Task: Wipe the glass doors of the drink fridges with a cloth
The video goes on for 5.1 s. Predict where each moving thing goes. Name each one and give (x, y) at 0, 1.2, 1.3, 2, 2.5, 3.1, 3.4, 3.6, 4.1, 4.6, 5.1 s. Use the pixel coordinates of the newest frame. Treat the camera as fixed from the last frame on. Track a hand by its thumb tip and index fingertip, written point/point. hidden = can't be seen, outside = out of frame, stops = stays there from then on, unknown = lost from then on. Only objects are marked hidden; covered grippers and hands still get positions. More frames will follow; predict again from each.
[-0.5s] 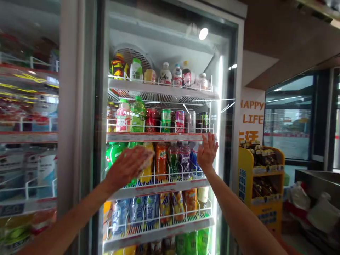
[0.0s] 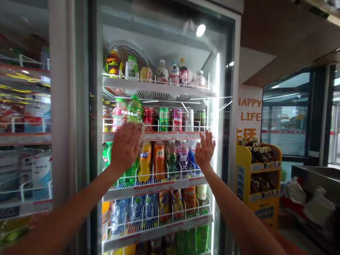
pale crumpled cleaning cloth: (135, 134) (171, 154) (156, 137) (172, 153) (165, 134) (173, 136) (221, 134) (167, 147) (181, 153) (217, 157) (216, 155)
left hand: (148, 155)/(154, 143) (160, 154)/(169, 143) (156, 147)/(161, 134) (169, 159)/(177, 148) (162, 147)/(163, 130) (148, 148)/(145, 132) (148, 147)/(145, 131) (147, 153)/(145, 138) (147, 164)/(144, 150) stops
right hand: (199, 144)/(200, 133) (200, 144)/(200, 134) (200, 144)/(200, 134) (200, 145)/(200, 134) (160, 142)/(161, 128) (177, 146)/(178, 134) (205, 141)/(212, 132) (176, 155)/(175, 143) (184, 162)/(184, 151) (203, 165)/(209, 155) (201, 165)/(209, 155)

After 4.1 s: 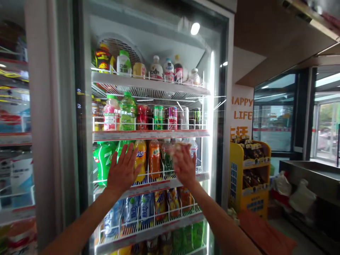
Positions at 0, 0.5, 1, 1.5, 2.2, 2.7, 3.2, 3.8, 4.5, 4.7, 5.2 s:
pale crumpled cleaning cloth: (177, 151) (212, 154) (211, 152) (191, 140) (198, 128) (158, 150) (175, 136) (205, 116) (148, 114) (136, 100) (83, 174)
left hand: (141, 163)/(138, 148) (140, 164)/(138, 148) (141, 164)/(138, 148) (141, 163)/(138, 149) (140, 164)/(138, 149) (141, 163)/(138, 149) (140, 163)/(138, 149) (141, 163)/(139, 149) (139, 163)/(138, 149) (109, 159)/(105, 142) (73, 161)/(61, 143)
right hand: (179, 160)/(180, 149) (198, 162)/(204, 152) (196, 162)/(205, 152) (189, 149)/(191, 138) (187, 142)/(192, 129) (167, 156)/(164, 144) (180, 142)/(180, 129) (195, 126)/(200, 114) (150, 122)/(145, 109) (136, 122)/(132, 108) (101, 181)/(84, 174)

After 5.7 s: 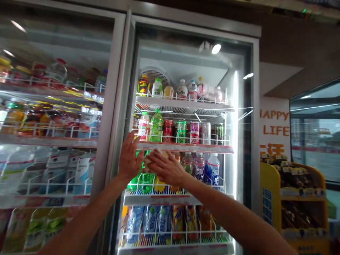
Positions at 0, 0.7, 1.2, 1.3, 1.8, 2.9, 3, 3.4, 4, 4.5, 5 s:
pale crumpled cleaning cloth: (151, 159) (201, 121) (206, 131) (201, 135) (226, 139) (190, 172) (225, 169) (232, 178) (207, 187) (201, 165) (233, 141)
left hand: (142, 151)/(140, 137) (152, 133)/(147, 119) (153, 132)/(147, 119) (153, 133)/(148, 119) (155, 165)/(155, 149) (154, 165)/(154, 150) (153, 166)/(154, 152) (157, 183)/(160, 169) stops
right hand: (160, 163)/(151, 152) (196, 131)/(198, 119) (209, 140)/(209, 129) (207, 142)/(206, 130) (216, 149)/(221, 138) (196, 180)/(195, 168) (210, 177)/(215, 167) (214, 183)/(221, 173) (208, 196)/(211, 185) (202, 171)/(203, 159) (218, 150)/(224, 139)

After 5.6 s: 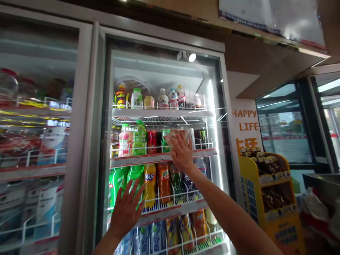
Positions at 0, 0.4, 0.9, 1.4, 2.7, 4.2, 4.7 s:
pale crumpled cleaning cloth: (176, 138) (164, 136) (150, 132) (138, 130) (128, 133) (130, 128) (170, 148)
left hand: (145, 203)/(145, 187) (131, 149)/(126, 135) (134, 148)/(132, 133) (141, 133)/(136, 121) (144, 142)/(143, 129) (142, 139)/(142, 126) (166, 153)/(170, 141)
right hand: (179, 145)/(178, 134) (167, 143)/(165, 132) (150, 143)/(151, 127) (188, 136)/(192, 126) unknown

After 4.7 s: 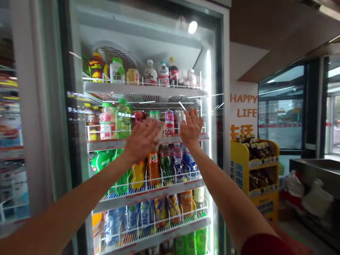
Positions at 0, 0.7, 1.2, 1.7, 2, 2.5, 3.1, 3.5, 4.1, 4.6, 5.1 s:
pale crumpled cleaning cloth: (154, 130) (154, 117) (195, 133) (202, 118) (208, 146) (177, 128) (193, 165) (194, 165) (152, 143) (165, 164) (150, 158)
left hand: (148, 136)/(154, 122) (155, 126)/(156, 113) (191, 133)/(198, 122) (203, 128)/(208, 116) (203, 148)/(211, 138) (184, 147)/(190, 135) (186, 164)/(197, 155) (186, 166)/(194, 156) (164, 157)/(167, 144) (152, 169)/(161, 159) (141, 167)/(147, 156)
right hand: (185, 122)/(185, 111) (203, 126)/(207, 114) (215, 128)/(217, 117) (220, 131)/(223, 118) (220, 132)/(223, 118) (215, 132)/(218, 120) (209, 144)/(210, 133) stops

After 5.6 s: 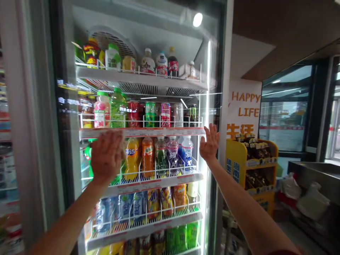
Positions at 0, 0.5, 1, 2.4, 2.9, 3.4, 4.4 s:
pale crumpled cleaning cloth: (112, 143) (156, 134) (186, 146) hidden (120, 129) (140, 155) (165, 176)
left hand: (127, 154)/(128, 141) (160, 149)/(164, 137) (182, 148)/(192, 139) unknown

